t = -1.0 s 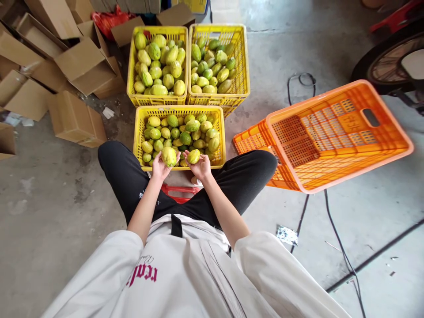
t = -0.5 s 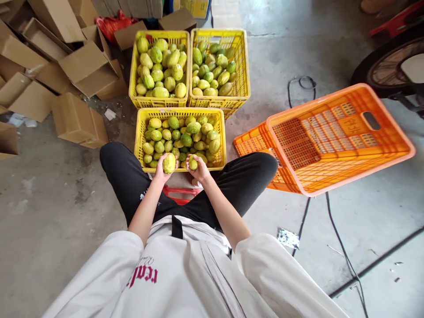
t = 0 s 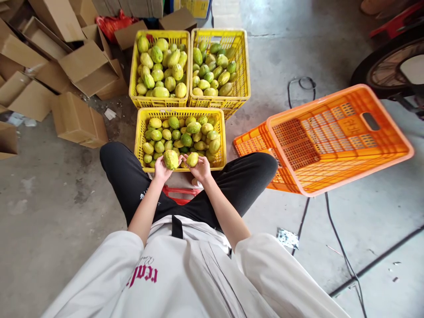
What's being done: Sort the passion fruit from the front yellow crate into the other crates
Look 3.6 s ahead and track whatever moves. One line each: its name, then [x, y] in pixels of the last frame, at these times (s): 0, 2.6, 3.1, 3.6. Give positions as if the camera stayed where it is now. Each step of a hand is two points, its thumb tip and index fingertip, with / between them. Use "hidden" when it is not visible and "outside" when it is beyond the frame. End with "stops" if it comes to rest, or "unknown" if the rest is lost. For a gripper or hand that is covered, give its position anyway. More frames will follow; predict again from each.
left hand: [163, 154]/[171, 150] [137, 113]/[140, 111] [175, 160]/[174, 159] [175, 166]/[173, 164]
right hand: [197, 155]/[194, 152] [184, 167]/[186, 171] [184, 173]/[185, 172] [184, 172]/[185, 170]

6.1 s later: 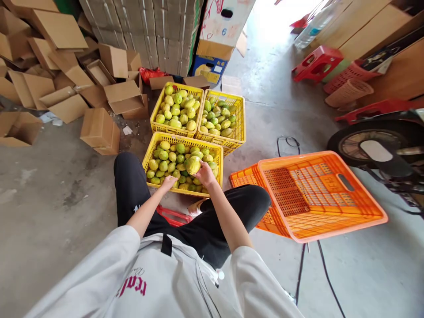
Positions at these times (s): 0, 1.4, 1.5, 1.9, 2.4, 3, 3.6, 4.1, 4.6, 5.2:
large oblong yellow passion fruit: [193, 165] [206, 149] [205, 147] [203, 141] [205, 142] [209, 136] [206, 139] [211, 135] [207, 142] [208, 139]
round yellow passion fruit: hidden [171, 140] [175, 136] [184, 140] [182, 137] [184, 135] [182, 136] [183, 133] [185, 136] [185, 133]
left hand: [177, 178]/[176, 181] [175, 133]/[176, 132] [180, 129]/[181, 129] [185, 132]/[189, 135] [186, 131]/[188, 132] [183, 129]/[189, 129] [185, 128]/[189, 129] stops
right hand: [200, 160]/[193, 160] [207, 138]/[204, 139] unknown

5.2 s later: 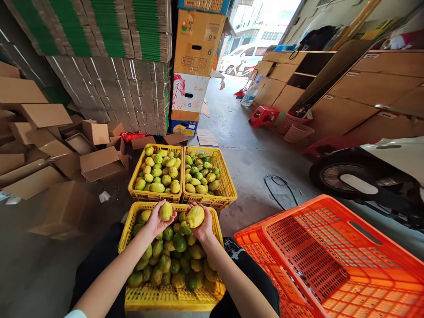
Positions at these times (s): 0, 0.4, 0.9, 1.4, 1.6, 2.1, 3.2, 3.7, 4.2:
large oblong yellow passion fruit: [195, 216] [191, 221] [193, 211] [190, 220] [187, 211] hidden [187, 220] [187, 214] [191, 216]
round yellow passion fruit: [166, 211] [165, 219] [167, 214] [168, 218] [169, 211] [174, 227] [167, 215] [162, 203] [166, 216]
left hand: [167, 202]/[171, 204] [169, 207]/[171, 210] [164, 206]/[170, 205] [171, 204]/[176, 210] [167, 203]/[173, 201] [179, 218]/[182, 216] [171, 207]/[172, 207] [158, 197]/[165, 195] [170, 209]/[173, 209]
right hand: [199, 204]/[198, 205] [194, 207]/[194, 207] [195, 200]/[188, 200] [192, 206]/[186, 205] [193, 202]/[187, 201] [181, 210]/[180, 214] [186, 208]/[181, 210] [194, 204]/[187, 204] [191, 203]/[186, 206]

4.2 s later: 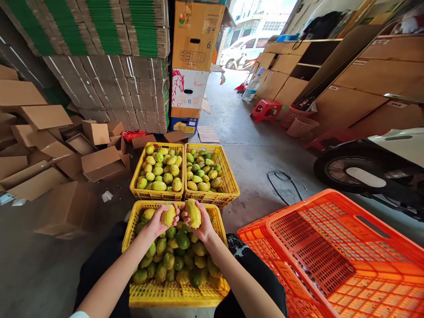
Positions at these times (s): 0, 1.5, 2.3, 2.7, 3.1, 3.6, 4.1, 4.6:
round yellow passion fruit: [168, 215] [164, 210] [167, 207] [162, 210] [162, 211] [165, 205] [166, 212] [169, 206]
left hand: [172, 207]/[175, 207] [164, 201]/[166, 201] [163, 201]/[168, 197] [164, 200]/[166, 200] [164, 201]/[167, 205] [162, 198]/[169, 196] [169, 201]/[172, 202] [165, 198]/[171, 197]

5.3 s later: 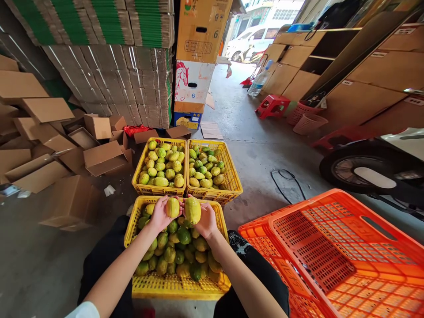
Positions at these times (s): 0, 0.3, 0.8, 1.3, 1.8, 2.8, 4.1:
left hand: [171, 196]/[177, 197] [173, 196]/[176, 198] [177, 203]/[178, 202] [172, 196]/[176, 195] [176, 202]/[177, 201] [173, 200]/[176, 201] [169, 197]/[177, 194]

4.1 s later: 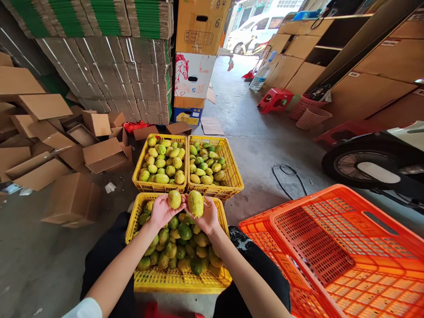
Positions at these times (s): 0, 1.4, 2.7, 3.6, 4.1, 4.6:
left hand: [169, 194]/[178, 191] [172, 193]/[177, 192] [176, 194]/[176, 196] [174, 192]/[177, 196] [179, 201]/[180, 196] [175, 192]/[177, 195]

